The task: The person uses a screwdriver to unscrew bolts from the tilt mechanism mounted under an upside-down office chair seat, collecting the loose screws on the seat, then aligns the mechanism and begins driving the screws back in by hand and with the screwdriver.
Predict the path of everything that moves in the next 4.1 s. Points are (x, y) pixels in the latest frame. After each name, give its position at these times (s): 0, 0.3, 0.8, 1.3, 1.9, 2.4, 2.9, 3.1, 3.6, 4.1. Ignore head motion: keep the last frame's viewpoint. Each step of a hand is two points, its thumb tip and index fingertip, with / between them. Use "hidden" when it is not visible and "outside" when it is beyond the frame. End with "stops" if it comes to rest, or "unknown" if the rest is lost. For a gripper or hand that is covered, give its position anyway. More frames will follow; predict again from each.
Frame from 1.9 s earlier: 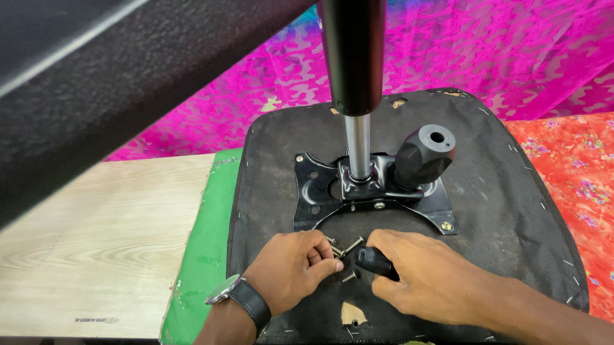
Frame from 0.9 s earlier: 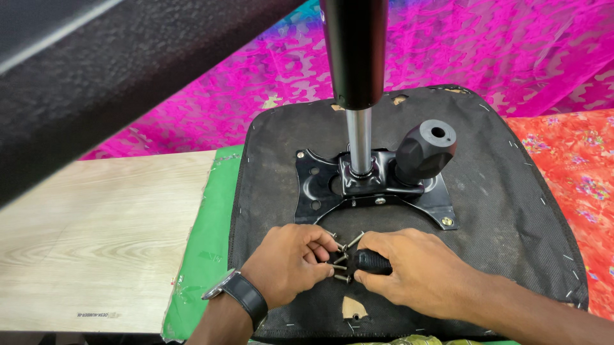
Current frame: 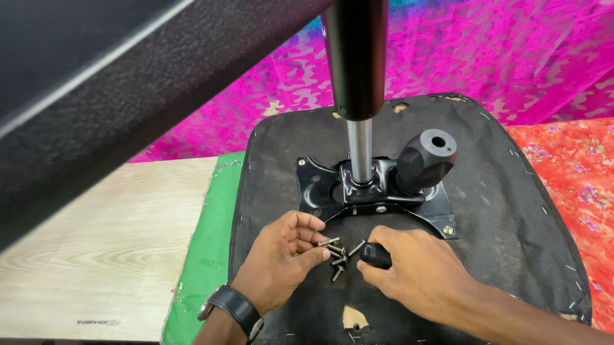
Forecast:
black-handled screwdriver: (376, 255) (383, 241) (379, 262) (381, 277) (393, 244) (404, 241) (462, 190) (470, 186) (475, 181) (474, 181)
silver screw: (338, 273) (338, 273) (338, 273) (357, 265) (364, 242) (379, 243) hidden hidden hidden hidden
left hand: (327, 252)/(325, 230) (333, 255)/(331, 237) (316, 260)/(319, 230) (319, 257)/(316, 250) (330, 251)/(336, 232) (372, 253)/(370, 250) (379, 229)/(376, 226) (393, 221)/(389, 218) (417, 193)/(409, 162) (420, 188)/(405, 150)
right hand: (359, 268)/(377, 256) (366, 251)/(381, 245) (364, 277)/(363, 255) (374, 294)/(357, 262) (370, 254)/(373, 240) (376, 252)/(377, 245) (435, 199)/(442, 198) (446, 196)/(444, 182) (452, 191)/(458, 183) (451, 188)/(458, 182)

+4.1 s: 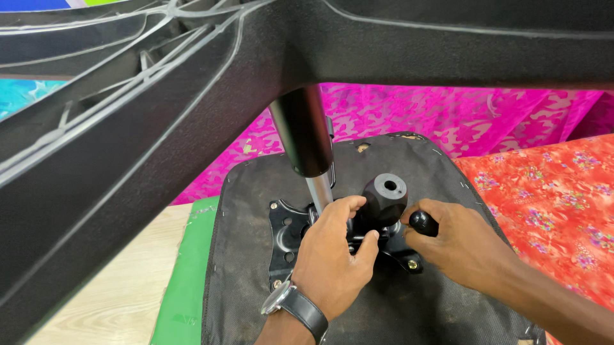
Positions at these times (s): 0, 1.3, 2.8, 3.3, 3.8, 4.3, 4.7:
black-handled screwdriver: (423, 223) (412, 219) (411, 235) (415, 231) (419, 220) (420, 227) (422, 232)
black tilt mechanism with gas cylinder and chair base: (345, 228) (345, 228) (344, 225) (351, 226) (356, 225) (360, 225) (362, 226)
left hand: (374, 237)/(359, 201) (337, 210)/(325, 214) (335, 212)/(329, 212) (350, 192)/(327, 178) (337, 157)/(342, 177) (344, 167)/(340, 183) (350, 166)/(345, 184)
right hand: (404, 232)/(411, 225) (391, 238)/(391, 215) (392, 253)/(394, 223) (402, 248)/(389, 189) (401, 238)/(389, 197) (404, 244)/(390, 200) (410, 248)/(397, 203)

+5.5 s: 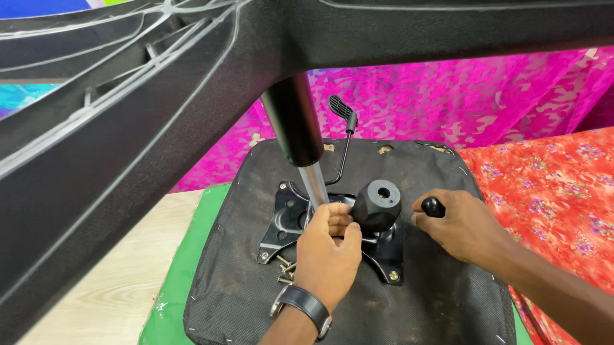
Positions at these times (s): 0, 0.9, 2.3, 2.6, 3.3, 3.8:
black-handled screwdriver: (433, 207) (425, 201) (415, 176) (417, 180) (443, 175) (432, 182)
silver screw: hidden hidden (398, 186) (403, 188) (407, 194) (410, 199)
left hand: (355, 224)/(350, 210) (355, 156)/(373, 164) (387, 173)/(381, 175) (389, 174)/(384, 176) (369, 166)/(374, 169) (391, 187)/(374, 183)
right hand: (412, 215)/(421, 213) (411, 210)/(415, 210) (407, 191)/(412, 191) (407, 193)/(411, 190) (429, 190)/(439, 190) (411, 199)/(417, 196)

